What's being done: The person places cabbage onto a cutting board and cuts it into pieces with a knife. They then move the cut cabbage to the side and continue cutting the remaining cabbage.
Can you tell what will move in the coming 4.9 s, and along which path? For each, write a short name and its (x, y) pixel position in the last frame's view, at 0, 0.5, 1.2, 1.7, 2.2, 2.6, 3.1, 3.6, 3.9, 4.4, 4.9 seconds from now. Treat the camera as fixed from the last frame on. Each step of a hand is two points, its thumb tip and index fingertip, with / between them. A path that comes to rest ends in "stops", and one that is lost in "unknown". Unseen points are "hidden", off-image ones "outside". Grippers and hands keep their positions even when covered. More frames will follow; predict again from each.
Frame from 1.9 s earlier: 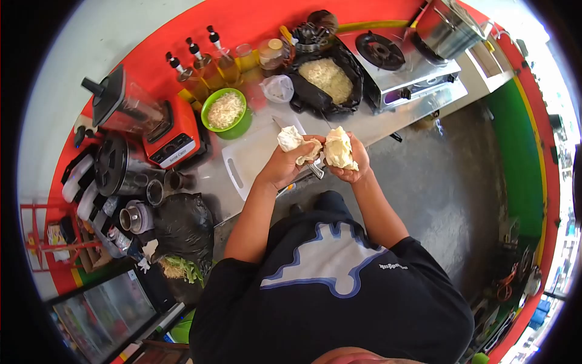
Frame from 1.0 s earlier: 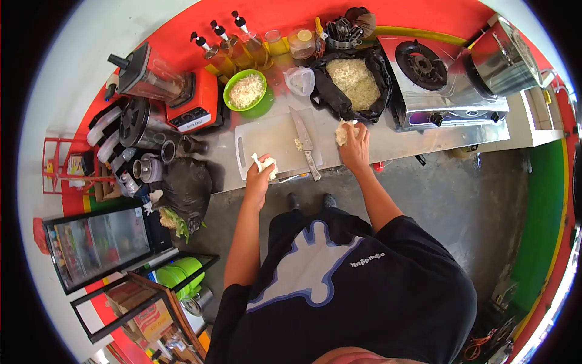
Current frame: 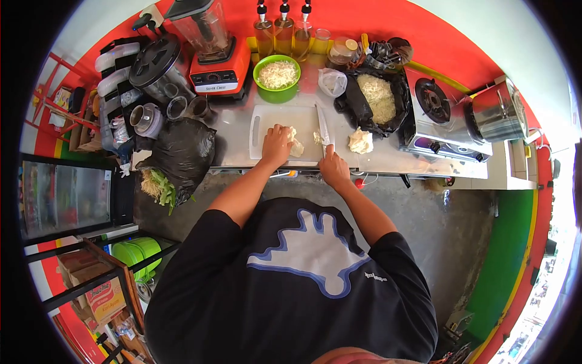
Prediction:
kitchen knife: (324, 130) (316, 139) (304, 148) (307, 136) (299, 137) (301, 138) (298, 136) (295, 131) (294, 136) (290, 130) (304, 131)
bunch of cabbage leaves: (293, 142) (272, 137) (273, 128) (259, 135) stops
left hand: (289, 142)/(289, 125) (276, 134)/(279, 125) (282, 122)/(283, 119) (294, 131)/(291, 126) (295, 137)/(292, 135) (294, 137)/(293, 135) (293, 138)/(293, 135) stops
right hand: (321, 157)/(330, 150) (323, 160)/(328, 152) (320, 171)/(324, 161) (314, 156)/(321, 150) (310, 159)/(314, 157) (316, 160)/(318, 157) (313, 162)/(315, 156) (306, 156)/(313, 148) (308, 161)/(312, 155) (306, 154)/(308, 148) (314, 157)/(320, 152)

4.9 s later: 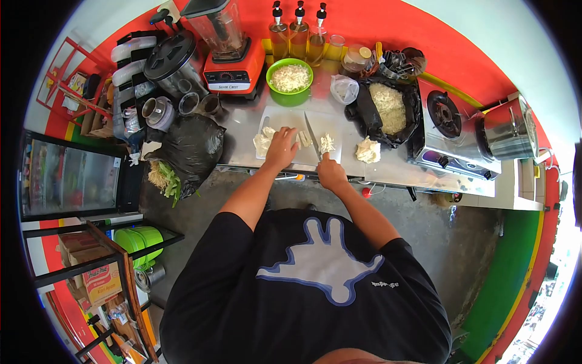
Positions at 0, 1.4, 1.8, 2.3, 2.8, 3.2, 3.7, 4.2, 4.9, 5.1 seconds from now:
kitchen knife: (313, 136) (309, 144) (307, 142) (307, 140) (305, 143) (304, 139) stops
left hand: (296, 141)/(295, 127) (304, 146)/(306, 147) (303, 145)/(306, 147) (303, 145)/(303, 146) stops
right hand: (320, 163)/(327, 158) (316, 171)/(322, 167) (313, 173)/(318, 163) (310, 179)/(318, 162) (309, 176)/(318, 159) (304, 174)/(314, 161) (303, 167)/(312, 159) (303, 171)/(313, 157) (301, 170)/(310, 157) (301, 173)/(310, 161)

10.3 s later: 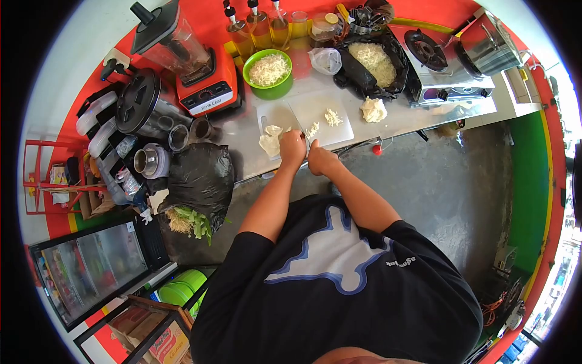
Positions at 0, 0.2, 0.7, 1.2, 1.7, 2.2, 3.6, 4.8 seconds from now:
kitchen knife: (301, 127) (300, 125) (299, 125) (299, 127) (298, 125) (321, 115) (319, 123) (312, 120)
left hand: (302, 133)/(302, 134) (301, 133)/(301, 134) (301, 135)/(301, 137) (301, 134)/(302, 137) (300, 135)/(301, 137) (312, 127)/(312, 128) (315, 134)/(317, 131) (314, 136)/(315, 134)
right hand: (315, 161)/(318, 147) (316, 156)/(317, 143) (315, 156)/(318, 143) (316, 161)/(318, 147) (314, 158)/(317, 146) (333, 144)/(335, 135) (336, 145)/(338, 140) (328, 145)/(331, 138)

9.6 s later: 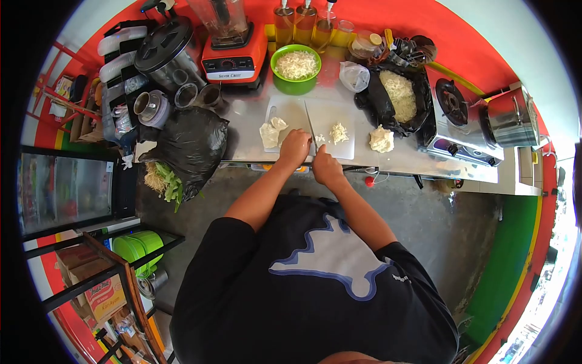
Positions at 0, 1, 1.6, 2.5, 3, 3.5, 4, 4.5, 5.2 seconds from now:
left hand: (309, 139)/(308, 140) (309, 138)/(309, 138) (288, 140)/(289, 135) (312, 140)/(314, 136) (312, 140)/(314, 136) (313, 138)/(313, 136) stops

